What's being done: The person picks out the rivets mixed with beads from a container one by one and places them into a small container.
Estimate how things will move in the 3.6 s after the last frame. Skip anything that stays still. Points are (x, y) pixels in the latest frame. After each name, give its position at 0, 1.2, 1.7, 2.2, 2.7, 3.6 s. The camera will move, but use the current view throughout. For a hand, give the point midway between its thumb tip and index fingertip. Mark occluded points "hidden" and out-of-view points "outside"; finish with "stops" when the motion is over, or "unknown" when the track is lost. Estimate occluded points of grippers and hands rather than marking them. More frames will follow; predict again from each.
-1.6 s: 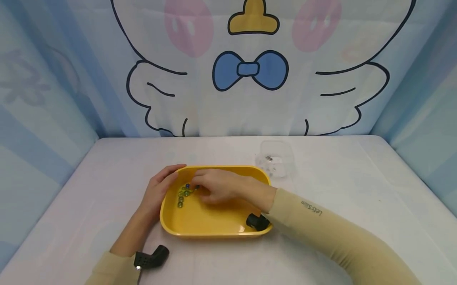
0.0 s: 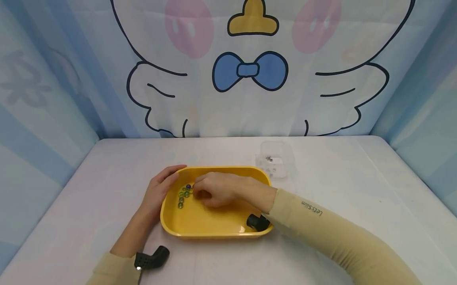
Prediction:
small metal rivet: hidden hidden hidden (201, 185) (208, 173) (235, 149)
right hand: (200, 198) (202, 207) (202, 198) (205, 184) (212, 175) (238, 151)

